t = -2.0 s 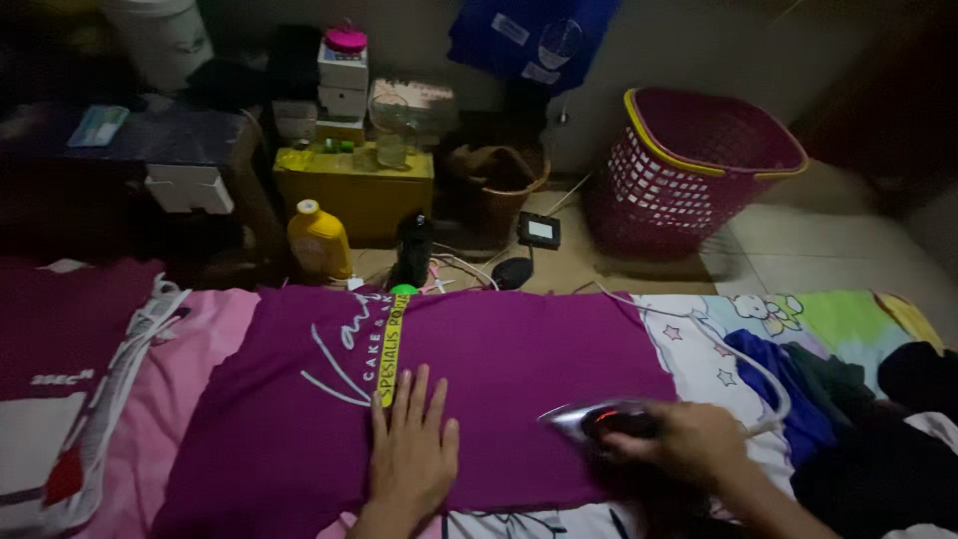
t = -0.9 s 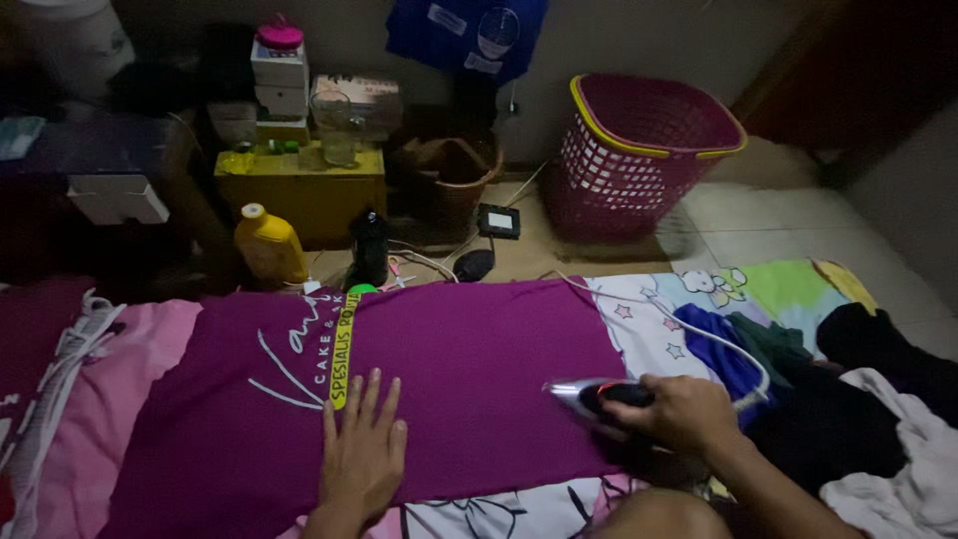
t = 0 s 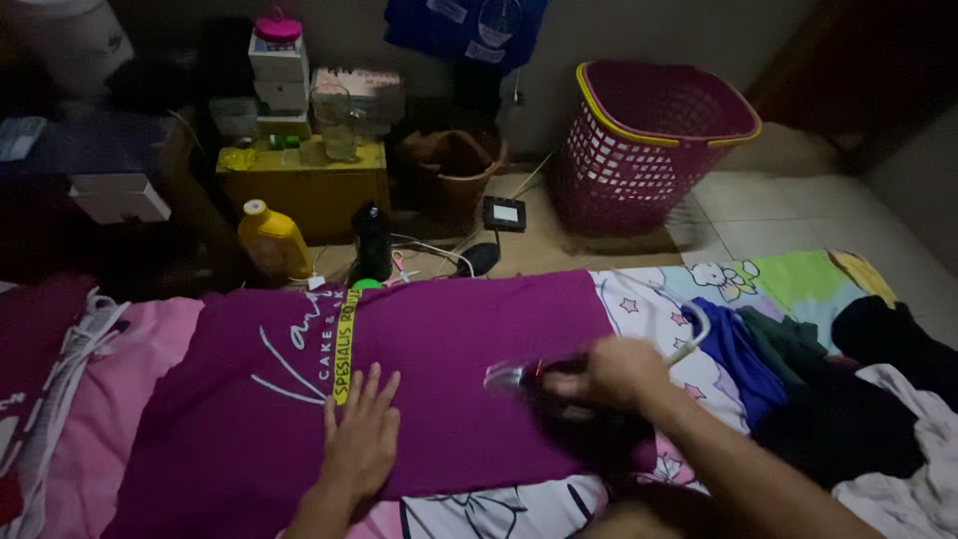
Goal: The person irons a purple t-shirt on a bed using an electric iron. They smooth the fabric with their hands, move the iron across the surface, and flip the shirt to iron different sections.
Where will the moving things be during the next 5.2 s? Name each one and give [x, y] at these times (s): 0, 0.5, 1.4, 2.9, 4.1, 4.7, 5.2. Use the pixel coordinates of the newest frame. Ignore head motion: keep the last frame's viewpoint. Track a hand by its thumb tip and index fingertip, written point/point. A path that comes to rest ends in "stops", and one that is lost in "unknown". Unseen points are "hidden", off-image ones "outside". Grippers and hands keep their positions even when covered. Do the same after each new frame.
electric iron: [566, 386] [582, 445] [611, 429] [370, 306] [176, 452] [192, 390] [249, 426]
purple t-shirt with logo: [386, 392] [386, 392] [386, 392] [372, 374] [370, 363] stops
left hand: [395, 411]/[391, 375] [358, 407]/[366, 374] [401, 426]/[366, 384] [200, 289]/[201, 298] [183, 281]/[199, 290] stops
right hand: [551, 389]/[591, 375] [565, 465]/[596, 426] [605, 445]/[620, 409] [340, 292]/[397, 287] [152, 465]/[233, 429] [160, 393]/[238, 386] [231, 428]/[287, 403]

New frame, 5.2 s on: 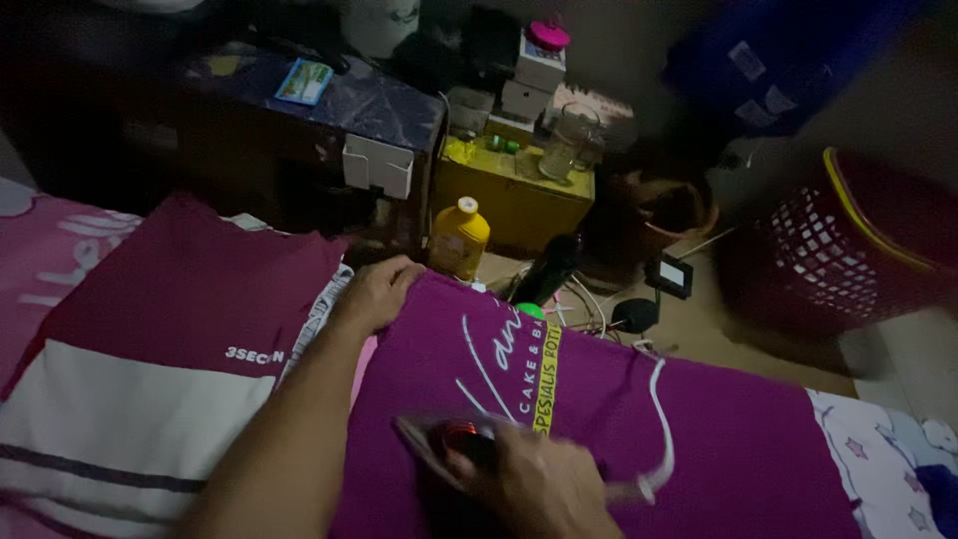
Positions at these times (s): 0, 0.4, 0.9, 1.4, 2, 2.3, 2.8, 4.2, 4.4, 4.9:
electric iron: [482, 463] [464, 395] [552, 497] [573, 490] [599, 473] [599, 473] [569, 459] [392, 477] [426, 435] [418, 455]
purple t-shirt with logo: [584, 422] [579, 424] [584, 409] [577, 428] [608, 454] [580, 466] [581, 449] [581, 440] [577, 436] [579, 429]
left hand: [418, 268]/[418, 275] [419, 269]/[417, 273] [433, 240]/[431, 244] [410, 378]/[378, 371] [379, 469]/[399, 412] outside [416, 373]/[395, 344] [411, 326]/[408, 319] [409, 327]/[402, 318] [406, 323]/[401, 313]
right hand: [460, 457]/[498, 440] [434, 358]/[486, 394] [571, 502]/[591, 476] [566, 478]/[608, 477] [491, 503]/[498, 419] outside [544, 443]/[584, 402] [377, 457]/[428, 448] [390, 409]/[437, 410] [377, 438]/[431, 428]

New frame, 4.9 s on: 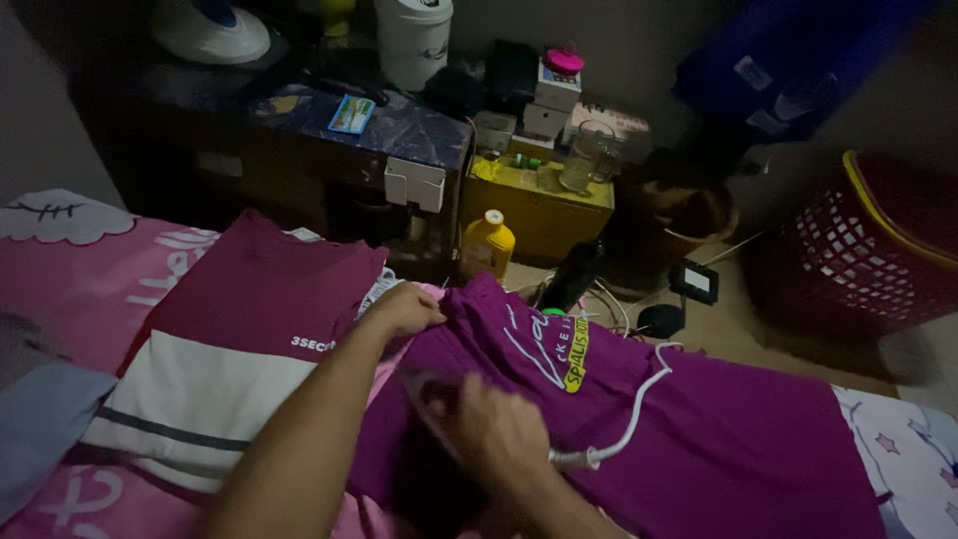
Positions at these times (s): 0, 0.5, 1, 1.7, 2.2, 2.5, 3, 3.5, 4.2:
electric iron: [461, 425] [455, 450] [439, 455] [471, 456] [530, 493] [548, 507] [449, 488] [438, 507] [407, 473]
purple t-shirt with logo: [606, 419] [607, 417] [608, 430] [628, 444] [622, 439] stops
left hand: [444, 321]/[440, 313] [442, 320]/[444, 315] [440, 319]/[443, 315] [360, 478]/[323, 454] [311, 478]/[308, 452] [310, 486]/[307, 455] [306, 479]/[309, 447] [312, 479]/[307, 450] [315, 465]/[303, 452]
right hand: [427, 408]/[471, 404] [431, 437]/[471, 427] [418, 442]/[452, 440] [445, 431]/[489, 418] [501, 486]/[536, 473] [521, 502]/[556, 480] [433, 508]/[465, 466] [423, 529]/[439, 486] [370, 472]/[426, 464]

